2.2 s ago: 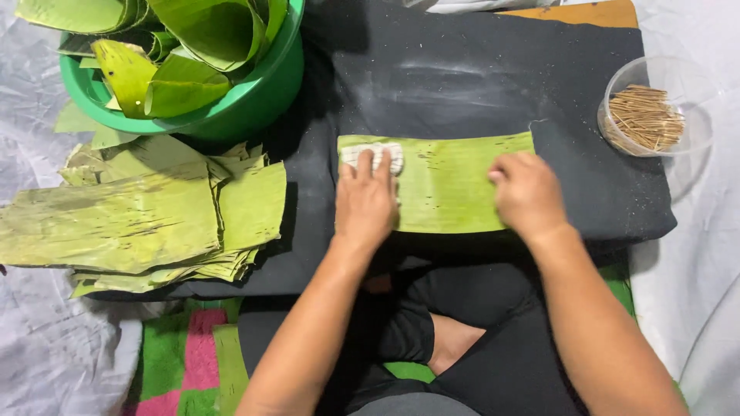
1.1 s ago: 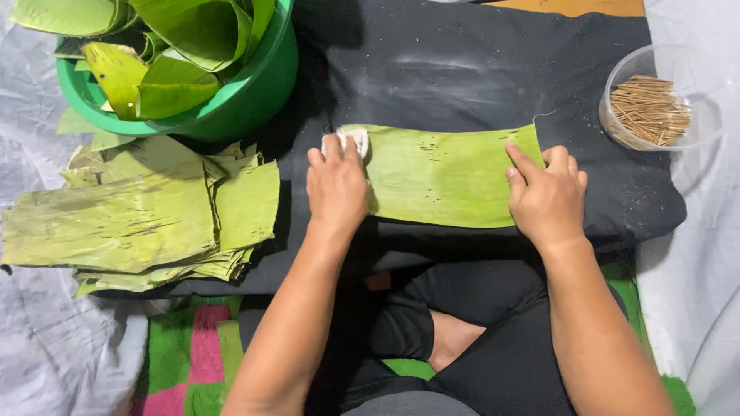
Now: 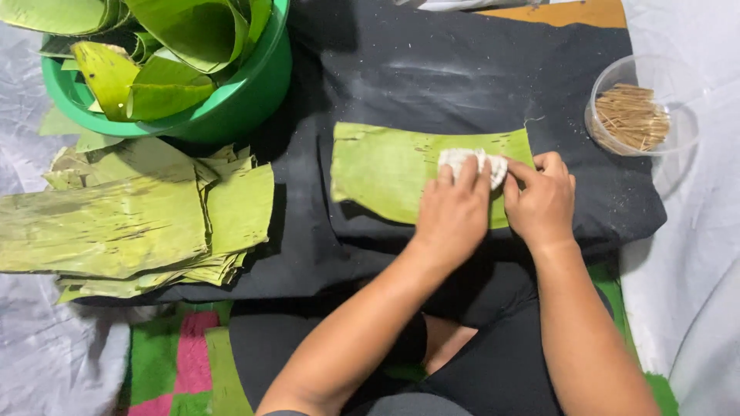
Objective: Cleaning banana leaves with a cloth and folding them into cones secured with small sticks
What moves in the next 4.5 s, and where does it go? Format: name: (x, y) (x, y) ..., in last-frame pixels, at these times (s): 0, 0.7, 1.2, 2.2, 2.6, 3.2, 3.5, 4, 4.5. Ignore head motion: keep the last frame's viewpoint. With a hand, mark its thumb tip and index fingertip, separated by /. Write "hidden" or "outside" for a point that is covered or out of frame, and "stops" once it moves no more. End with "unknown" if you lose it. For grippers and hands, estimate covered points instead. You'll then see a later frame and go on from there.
rectangular green banana leaf: (432, 176) (435, 177) (443, 179) (438, 170) (441, 171) (442, 170) (440, 168) (443, 171) (466, 161)
small white checked cloth: (472, 173) (345, 162) (410, 166) (420, 151) (361, 134) (343, 129) (416, 161) (349, 159) (349, 157)
left hand: (477, 193)/(485, 164) (360, 173)/(351, 150) (413, 181)/(422, 153) (428, 160)/(431, 140) (372, 150)/(372, 120) (348, 135)/(348, 117) (422, 175)/(428, 148) (366, 172)/(355, 146) (352, 165)/(350, 164)
right hand: (506, 177)/(502, 164) (531, 167)/(533, 176) (443, 186)/(443, 170) (540, 174)/(528, 167) (547, 175)/(530, 167) (527, 176)/(529, 169) (535, 174)/(530, 169) (521, 180)/(510, 169) (522, 159)/(527, 133)

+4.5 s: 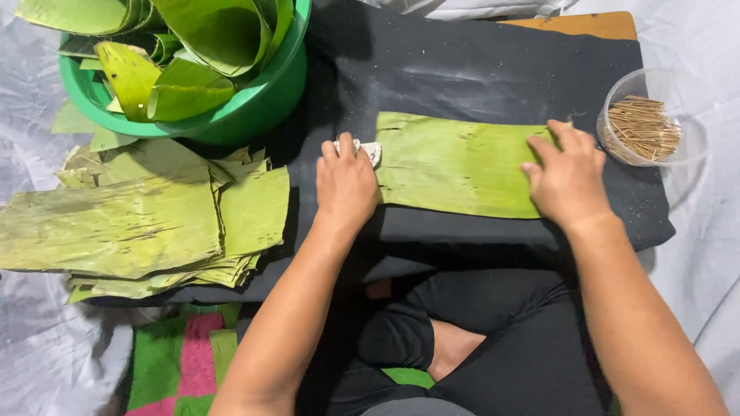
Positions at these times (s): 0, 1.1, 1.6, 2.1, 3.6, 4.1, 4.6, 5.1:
small white checked cloth: (356, 161) (354, 161) (356, 162) (406, 123) (380, 152) (434, 146) (495, 164) (377, 143)
left hand: (360, 168)/(359, 168) (384, 203)/(385, 195) (373, 185)/(370, 157) (397, 144)/(411, 102) (387, 161)/(387, 140) (439, 158)/(443, 138) (508, 184)/(509, 154) (386, 152)/(383, 133)
right hand: (527, 165)/(532, 140) (563, 214)/(555, 206) (520, 186)/(528, 159) (517, 186)/(515, 166) (516, 185)/(512, 161) (516, 187)/(512, 162) (514, 189)/(521, 177) (516, 187)/(517, 155)

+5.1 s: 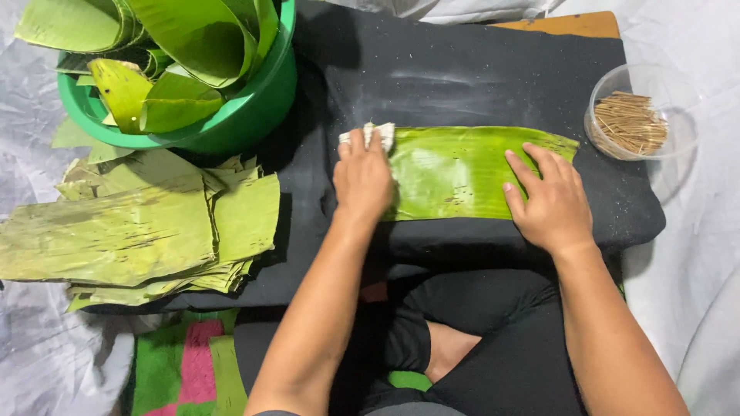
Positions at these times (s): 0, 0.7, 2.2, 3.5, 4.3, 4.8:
rectangular green banana leaf: (468, 173) (469, 176) (471, 174) (463, 174) (464, 174) (455, 180)
small white checked cloth: (369, 147) (362, 171) (389, 144) (471, 160) (459, 182) (438, 179)
left hand: (377, 155)/(375, 136) (376, 181)/(369, 158) (396, 154)/(397, 134) (479, 175)/(482, 151) (462, 180)/(448, 142) (369, 182)/(370, 161)
right hand: (508, 186)/(509, 154) (507, 191)/(512, 157) (509, 188)/(513, 155) (506, 190)/(511, 159) (505, 190)/(506, 160) (428, 191)/(418, 166)

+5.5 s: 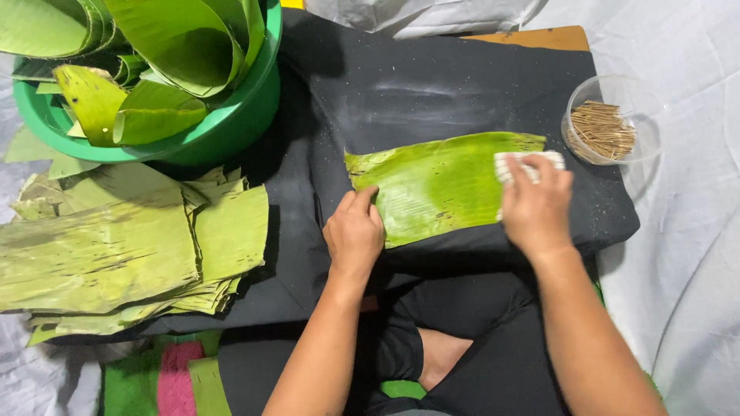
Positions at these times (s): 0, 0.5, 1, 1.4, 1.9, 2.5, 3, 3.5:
small white checked cloth: (526, 176) (414, 188) (535, 159) (442, 161) (475, 146) (523, 145) (441, 177) (498, 163)
right hand: (509, 188)/(507, 163) (400, 206)/(388, 183) (525, 166)/(522, 141) (425, 179)/(418, 158) (463, 165)/(456, 139) (508, 157)/(504, 133) (419, 196)/(419, 168) (486, 173)/(482, 148)

